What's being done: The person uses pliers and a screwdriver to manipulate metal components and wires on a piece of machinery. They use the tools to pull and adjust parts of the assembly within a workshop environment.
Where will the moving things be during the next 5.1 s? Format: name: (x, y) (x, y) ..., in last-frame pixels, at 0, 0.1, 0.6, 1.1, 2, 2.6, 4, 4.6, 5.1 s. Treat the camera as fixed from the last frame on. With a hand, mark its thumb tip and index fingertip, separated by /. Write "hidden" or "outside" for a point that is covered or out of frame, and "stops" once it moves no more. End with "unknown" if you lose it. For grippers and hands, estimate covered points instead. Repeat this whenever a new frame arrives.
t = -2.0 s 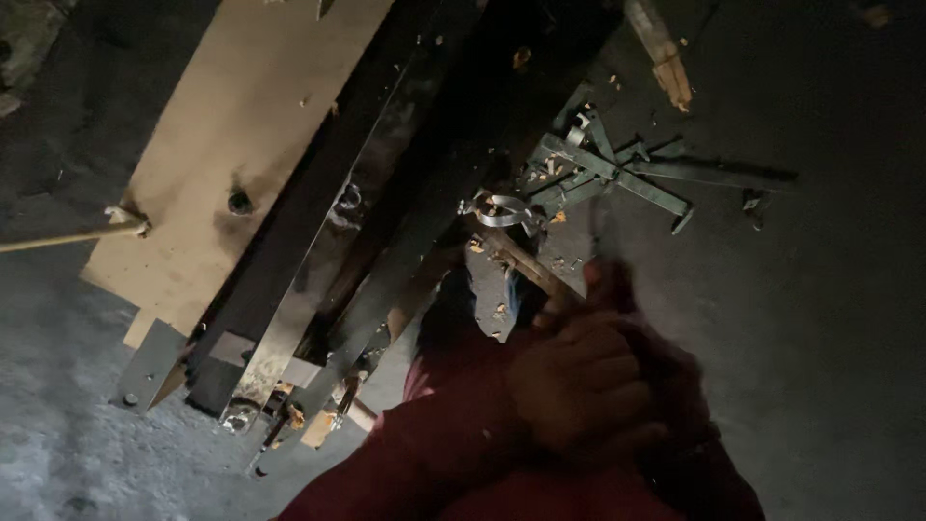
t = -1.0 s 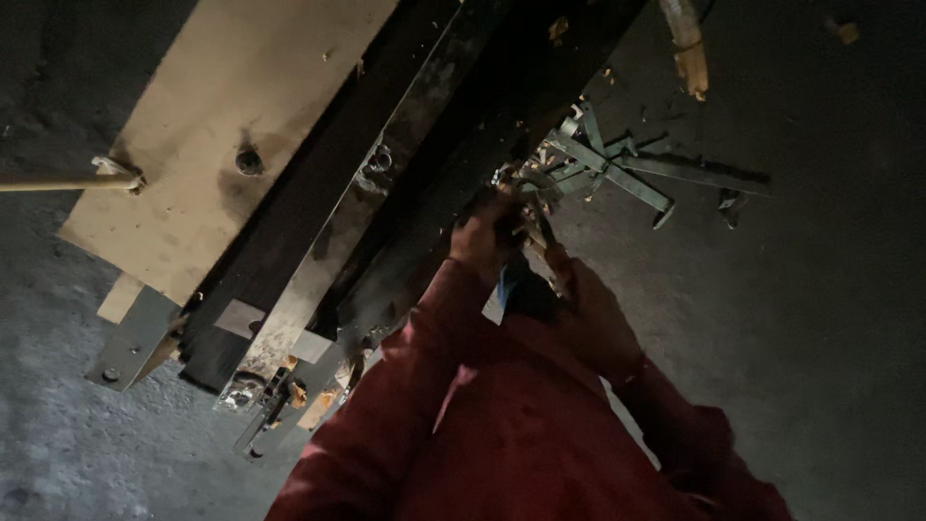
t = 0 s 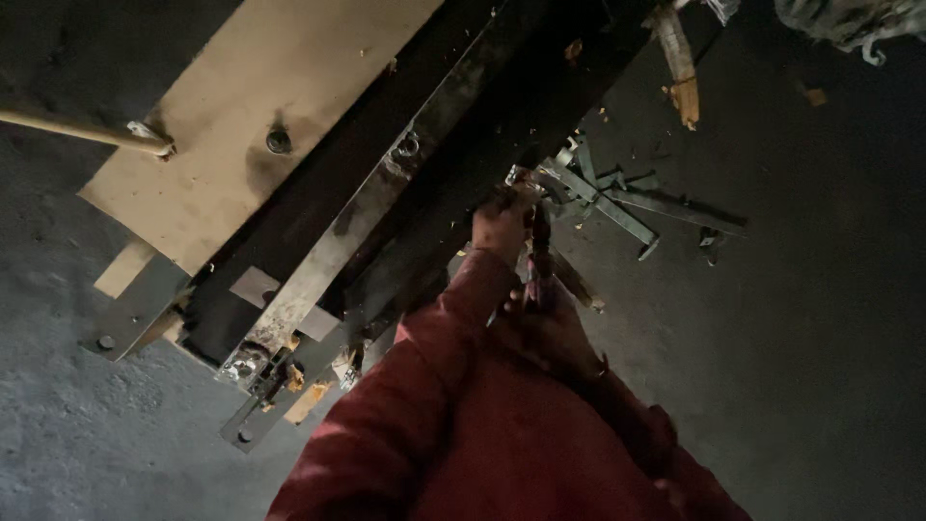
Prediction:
red-handled pliers: (540, 256) (544, 262) (580, 257) (556, 244) (588, 231) (592, 211) (581, 215) (588, 224) (577, 217)
bunch of flat silver wire ends: (525, 182) (533, 185) (558, 177) (551, 170) (570, 161) (571, 156) (562, 171) stops
left hand: (527, 200)/(530, 201) (523, 200)/(525, 199) (531, 212)/(539, 209) (530, 190)/(536, 190) (553, 182)/(553, 181) (555, 192)/(551, 192) (584, 218)/(602, 205) (593, 238)/(601, 221) (582, 234)/(603, 244)
right hand: (516, 318)/(522, 283) (539, 322)/(534, 276) (600, 330)/(593, 273) (585, 280)/(558, 251) (643, 265)/(619, 242) (646, 252)/(578, 204) (605, 235)/(590, 233) (612, 211)/(605, 216) (608, 215)/(615, 228)

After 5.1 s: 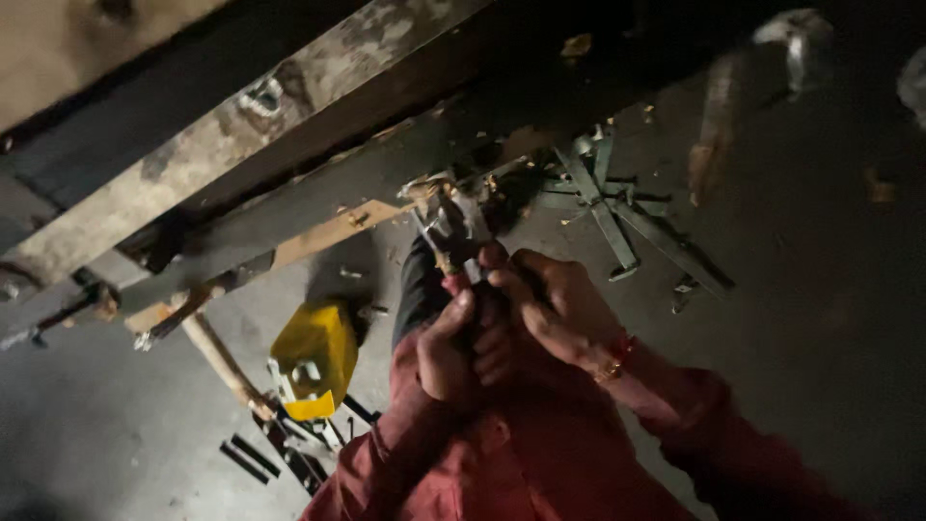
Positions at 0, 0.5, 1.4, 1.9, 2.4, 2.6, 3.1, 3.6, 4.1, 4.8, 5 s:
red-handled pliers: (466, 263) (480, 252) (474, 259) (470, 253) (476, 252) (484, 248) (501, 241) (507, 241) (505, 252) (542, 249) (545, 257)
bunch of flat silver wire ends: (454, 205) (477, 196) (475, 203) (470, 199) (467, 205) (458, 202) (470, 198) (473, 198) (471, 199) (452, 192) (452, 192)
left hand: (460, 290)/(478, 311) (467, 273)/(464, 310) (474, 281)/(473, 313) (479, 281)/(487, 306) (479, 282)/(494, 288) (487, 279)/(493, 300) (491, 283)/(496, 300) (489, 283)/(499, 298) (504, 294)/(506, 299) (535, 330)/(534, 315) (526, 333)/(518, 323)
right hand: (500, 276)/(507, 288) (503, 261)/(506, 284) (501, 265)/(468, 265) (500, 272)/(467, 283) (525, 279)/(496, 292) (524, 245)/(512, 278) (536, 254)/(518, 247) (551, 257)/(530, 249) (517, 282)/(504, 291) (565, 330)/(544, 271) (584, 324)/(542, 238)

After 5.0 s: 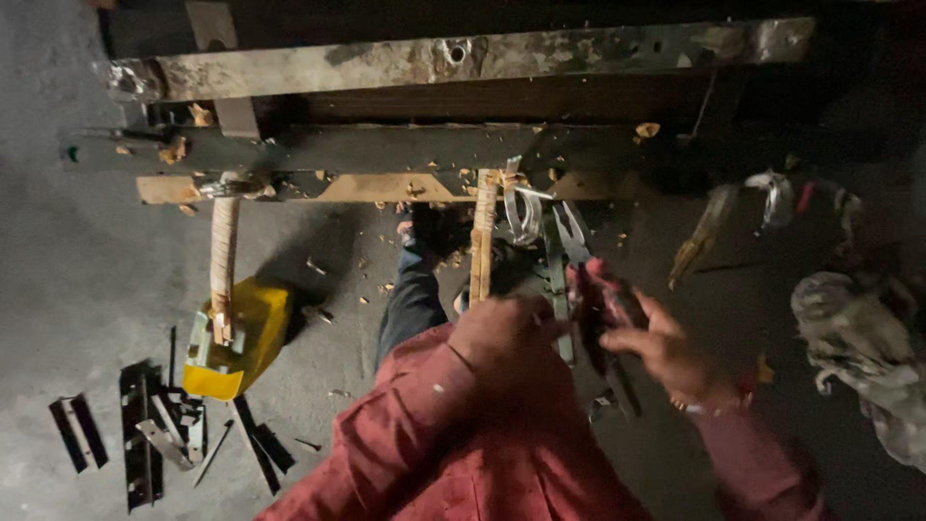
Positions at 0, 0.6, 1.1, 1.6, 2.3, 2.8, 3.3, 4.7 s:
red-handled pliers: (592, 278) (593, 285) (576, 305) (553, 305) (510, 304) (527, 321) (532, 312) (519, 325)
bunch of flat silver wire ends: (524, 207) (536, 213) (539, 211) (534, 201) (546, 217) (545, 224) (549, 221) (527, 213)
left hand: (564, 330)/(547, 327) (516, 224)/(525, 225) (522, 230)/(531, 242) (526, 220)/(540, 229) (541, 216)/(529, 226) (535, 215)/(524, 222) (531, 210)/(514, 217) (511, 211)/(508, 224)
right hand: (610, 337)/(591, 265) (613, 348)/(583, 278) (567, 376)/(566, 290) (542, 370)/(555, 291) (488, 323)/(495, 309) (524, 365)/(518, 347) (516, 364)/(520, 305) (497, 378)/(502, 363)

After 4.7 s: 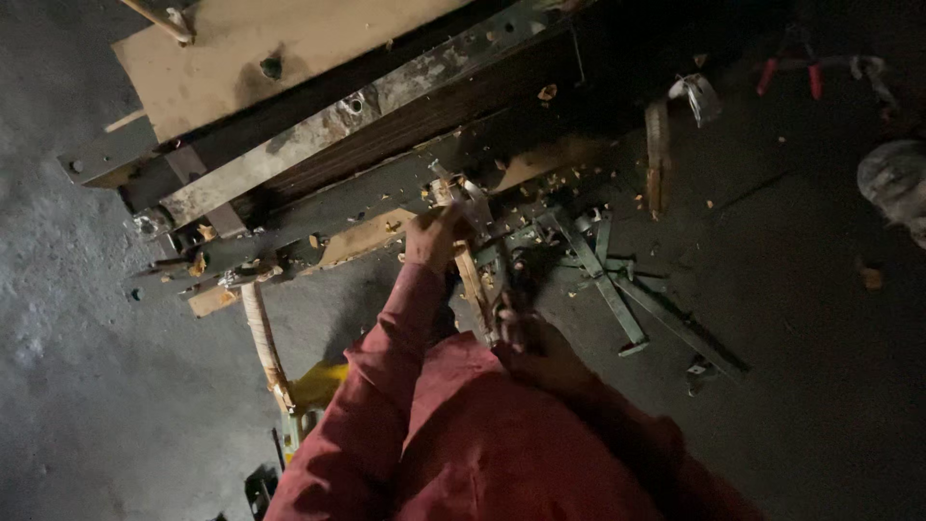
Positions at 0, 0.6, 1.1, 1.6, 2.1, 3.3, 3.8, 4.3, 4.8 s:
red-handled pliers: (505, 297) (559, 293) (473, 247) (456, 220) (459, 223) (462, 228) (467, 232) (469, 238) (473, 245)
bunch of flat silver wire ends: (470, 200) (474, 210) (462, 202) (451, 186) (456, 187) (460, 193) (466, 198) (472, 204) (475, 208)
left hand: (458, 204)/(465, 217) (474, 226)/(473, 229) (468, 243)/(476, 251) (451, 221)/(456, 219) (450, 231)/(464, 227) (454, 244)/(454, 269) (460, 259)/(455, 280) (459, 258)/(457, 280) (471, 266)/(474, 277)
right hand: (501, 350)/(505, 337) (547, 358)/(554, 323) (504, 292)/(478, 233) (495, 247)/(475, 213) (483, 233)/(473, 214) (487, 235)/(473, 220) (471, 253)/(487, 253) (492, 257)/(478, 261) (487, 259)/(470, 259)

